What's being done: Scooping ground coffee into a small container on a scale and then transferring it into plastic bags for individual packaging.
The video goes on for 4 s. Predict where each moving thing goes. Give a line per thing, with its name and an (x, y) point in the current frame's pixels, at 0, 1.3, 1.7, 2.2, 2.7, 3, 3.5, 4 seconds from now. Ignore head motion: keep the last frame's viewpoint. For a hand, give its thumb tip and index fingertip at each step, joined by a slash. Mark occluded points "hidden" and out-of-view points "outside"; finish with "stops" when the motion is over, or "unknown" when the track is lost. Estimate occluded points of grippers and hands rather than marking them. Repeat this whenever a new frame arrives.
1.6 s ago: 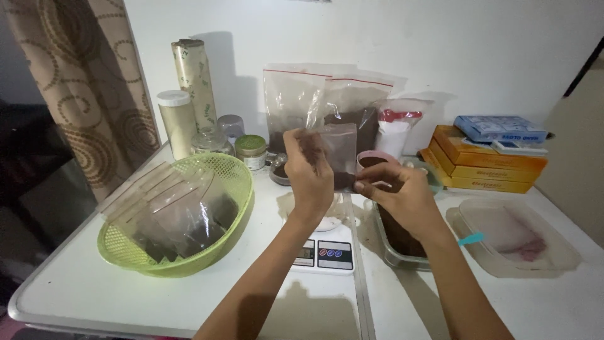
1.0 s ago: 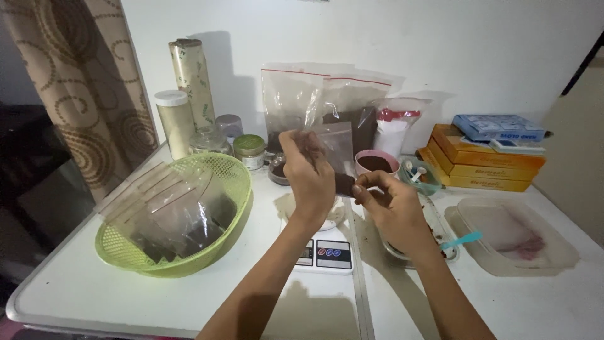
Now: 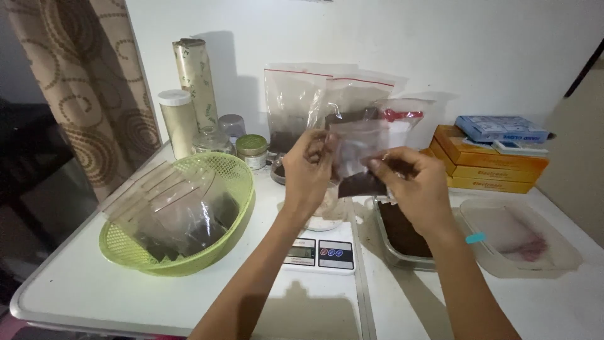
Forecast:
small clear zip bag of ground coffee: (360, 161) (383, 166) (385, 164) (385, 175) (366, 159) (364, 156) (361, 154) (355, 170)
left hand: (334, 138)/(337, 138) (360, 177)/(356, 173) (361, 178)/(359, 177) (388, 186)/(382, 172) (355, 163)/(354, 158) (351, 162)/(351, 160) (349, 157)/(349, 157) (372, 148)/(369, 139)
right hand: (371, 164)/(373, 162) (367, 146)/(371, 138) (370, 135)/(374, 129) (362, 150)/(365, 141) (363, 155)/(373, 149) (357, 166)/(369, 153) (366, 174)/(372, 160) (363, 192)/(367, 176)

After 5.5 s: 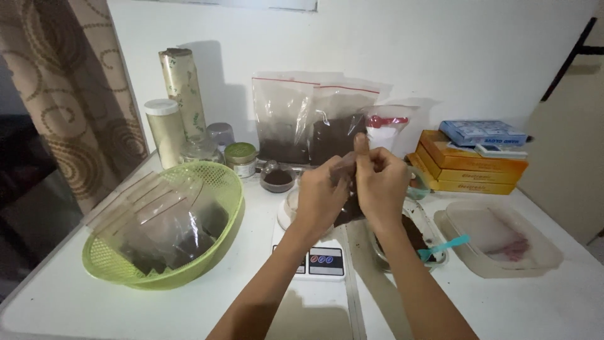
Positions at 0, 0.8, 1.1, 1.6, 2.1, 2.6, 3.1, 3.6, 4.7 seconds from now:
small clear zip bag of ground coffee: (348, 189) (345, 194) (341, 192) (344, 199) (352, 182) (301, 171) (258, 161) (229, 186) (226, 193)
bunch of filled coffee zip bags: (160, 227) (160, 227) (160, 227) (160, 227) (160, 227) (160, 227) (168, 228) (177, 229) (172, 226)
left hand: (345, 169)/(347, 178) (345, 165)/(337, 183) (339, 161)/(332, 176) (350, 169)/(342, 181) (342, 187)/(342, 188) (287, 168)/(290, 165) (206, 179)/(192, 177) (194, 177)/(193, 180) (217, 172)/(215, 160)
right hand: (359, 136)/(354, 170) (367, 145)/(355, 176) (381, 159)/(366, 180) (359, 139)/(350, 173) (388, 120)/(370, 163) (298, 137)/(298, 144) (243, 135)/(244, 138) (225, 169)/(223, 164) (219, 167)/(223, 165)

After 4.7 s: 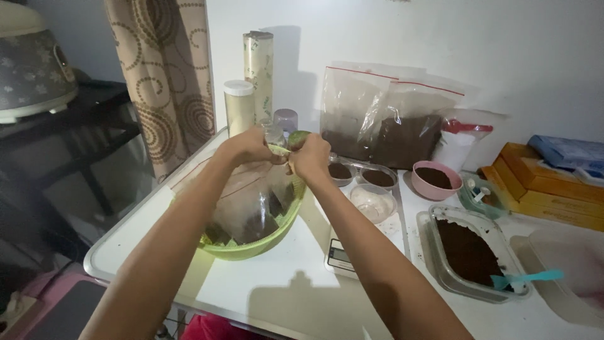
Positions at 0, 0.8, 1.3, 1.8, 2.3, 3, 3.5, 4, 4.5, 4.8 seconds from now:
small clear zip bag of ground coffee: (291, 181) (282, 193) (277, 194) (277, 192) (277, 193) (279, 192) (278, 189) (280, 188) (282, 187) (274, 189)
left hand: (286, 160)/(284, 147) (227, 184)/(226, 188) (260, 195)/(242, 180) (232, 194)/(232, 187) (258, 168)/(253, 161) (252, 158)/(254, 154) (273, 167)/(265, 164) (276, 177)/(273, 166) (256, 169)/(255, 160) (231, 172)/(237, 164)
right hand: (288, 155)/(292, 153) (266, 173)/(256, 161) (295, 207)/(255, 165) (278, 186)/(276, 171) (279, 187)/(262, 169) (288, 191)/(286, 180) (277, 175)/(286, 169) (286, 172)/(276, 158) (284, 174)/(275, 167) (263, 169)/(259, 164)

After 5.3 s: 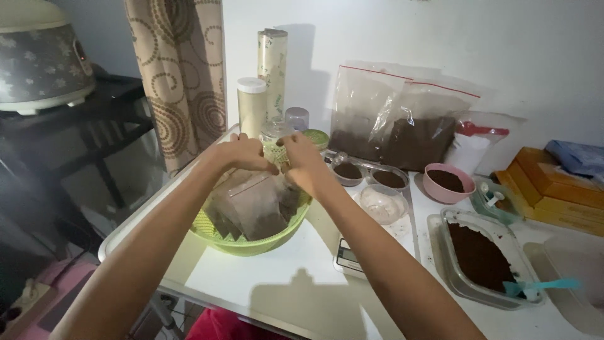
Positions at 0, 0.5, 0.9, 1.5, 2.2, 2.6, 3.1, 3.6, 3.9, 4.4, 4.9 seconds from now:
left hand: (277, 174)/(259, 166) (282, 163)/(266, 162) (270, 180)/(241, 190) (244, 195)/(230, 193) (233, 179)/(233, 182) (240, 187)/(236, 176) (275, 192)/(258, 191) (266, 187)/(254, 196) (250, 182)/(243, 191) (237, 213)/(223, 202) (229, 202)/(224, 203)
right hand: (281, 168)/(278, 145) (277, 202)/(291, 190) (265, 214)/(279, 207) (263, 211)/(269, 208) (282, 186)/(281, 187) (279, 192)/(277, 190) (269, 198)/(275, 192) (278, 206)/(267, 189) (270, 208)/(263, 198) (281, 201)/(272, 199) (268, 192)/(261, 187)

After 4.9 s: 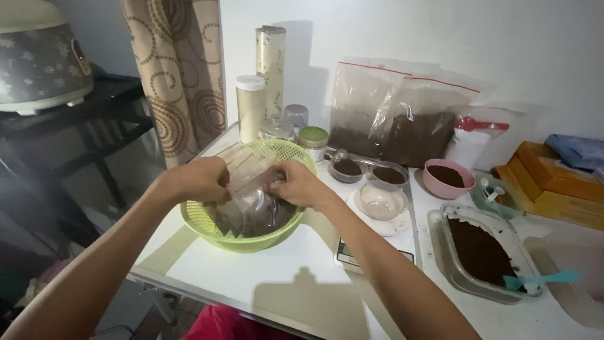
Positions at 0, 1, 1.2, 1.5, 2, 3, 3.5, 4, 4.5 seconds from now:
left hand: (229, 199)/(224, 200) (254, 160)/(252, 160) (264, 157)/(258, 161) (270, 171)/(264, 171) (279, 165)/(276, 162) (267, 165)/(257, 141) (258, 151)/(257, 151) (267, 146)/(268, 147) (277, 166)/(283, 150)
right hand: (268, 189)/(260, 184) (257, 199)/(251, 190) (266, 194)/(253, 184) (287, 182)/(275, 178) (290, 199)/(289, 190) (273, 199)/(284, 155) (267, 189)/(289, 154) (259, 199)/(277, 162) (282, 168)/(302, 151)

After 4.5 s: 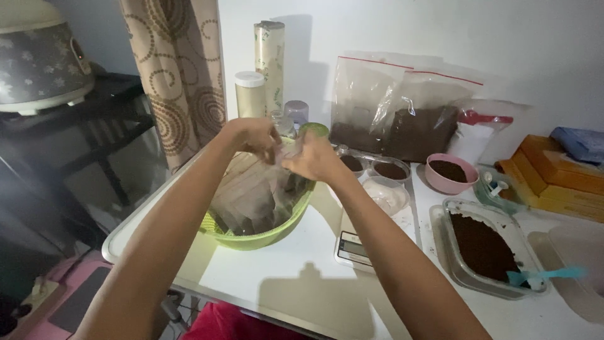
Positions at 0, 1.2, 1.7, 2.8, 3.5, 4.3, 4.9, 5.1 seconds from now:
bunch of filled coffee zip bags: (255, 195) (252, 197) (250, 197) (242, 200) (240, 201) (248, 193) stops
left hand: (277, 164)/(282, 148) (269, 152)/(268, 144) (267, 140)/(259, 146) (256, 170)/(257, 163) (249, 190)/(248, 167) (483, 198)/(454, 149) (393, 160)/(389, 172) (366, 156)/(380, 164)
right hand: (281, 166)/(301, 149) (278, 181)/(283, 170) (289, 187)/(281, 176) (281, 211)/(280, 202) (262, 223)/(273, 208) (403, 132)/(357, 134) (548, 194)/(549, 204) (558, 222)/(574, 231)

